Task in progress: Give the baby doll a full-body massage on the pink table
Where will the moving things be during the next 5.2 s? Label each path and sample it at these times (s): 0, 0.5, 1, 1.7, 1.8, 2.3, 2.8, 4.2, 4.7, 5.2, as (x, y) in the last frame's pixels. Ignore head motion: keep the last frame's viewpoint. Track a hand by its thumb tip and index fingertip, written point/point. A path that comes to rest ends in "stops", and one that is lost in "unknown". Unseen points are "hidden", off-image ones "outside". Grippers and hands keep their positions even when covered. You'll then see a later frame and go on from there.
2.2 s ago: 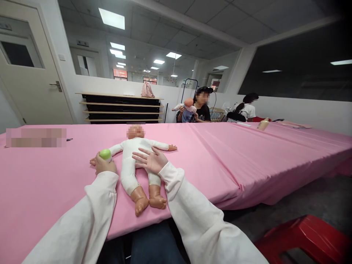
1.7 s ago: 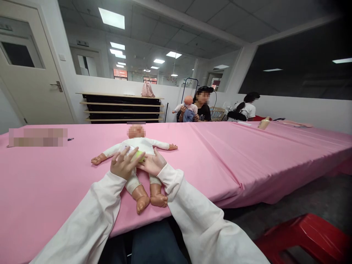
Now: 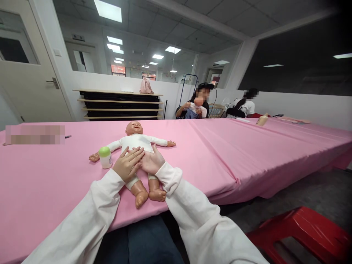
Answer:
left hand: (139, 162)/(145, 152) (138, 158)/(144, 157) (149, 154)/(153, 158) (147, 154)/(152, 156) (145, 151)/(149, 153) (136, 145)/(132, 141) (137, 146)/(137, 141) stops
right hand: (153, 142)/(132, 148) (141, 143)/(140, 142) (130, 146)/(125, 148) (132, 141)/(128, 141) (134, 141)/(130, 141) (137, 142)/(139, 136) (137, 142)/(135, 139) (138, 142)/(137, 142) stops

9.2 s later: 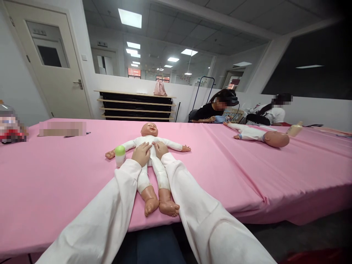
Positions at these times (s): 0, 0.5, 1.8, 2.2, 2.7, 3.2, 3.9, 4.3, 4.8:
left hand: (148, 150)/(151, 146) (148, 151)/(152, 149) (147, 150)/(149, 144) (148, 150)/(150, 150) (149, 150)/(151, 151) (149, 150)/(151, 151) (147, 152)/(151, 152) (145, 150)/(148, 146) (147, 152)/(152, 153)

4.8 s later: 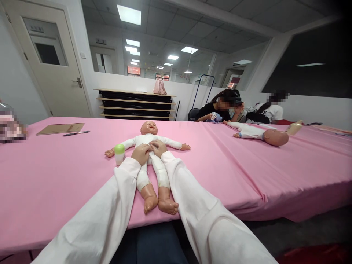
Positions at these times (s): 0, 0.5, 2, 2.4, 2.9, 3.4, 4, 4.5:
right hand: (151, 145)/(149, 145) (153, 143)/(150, 143) (156, 140)/(152, 143) (153, 142)/(149, 144) (157, 139)/(153, 145) (154, 141)/(149, 141) stops

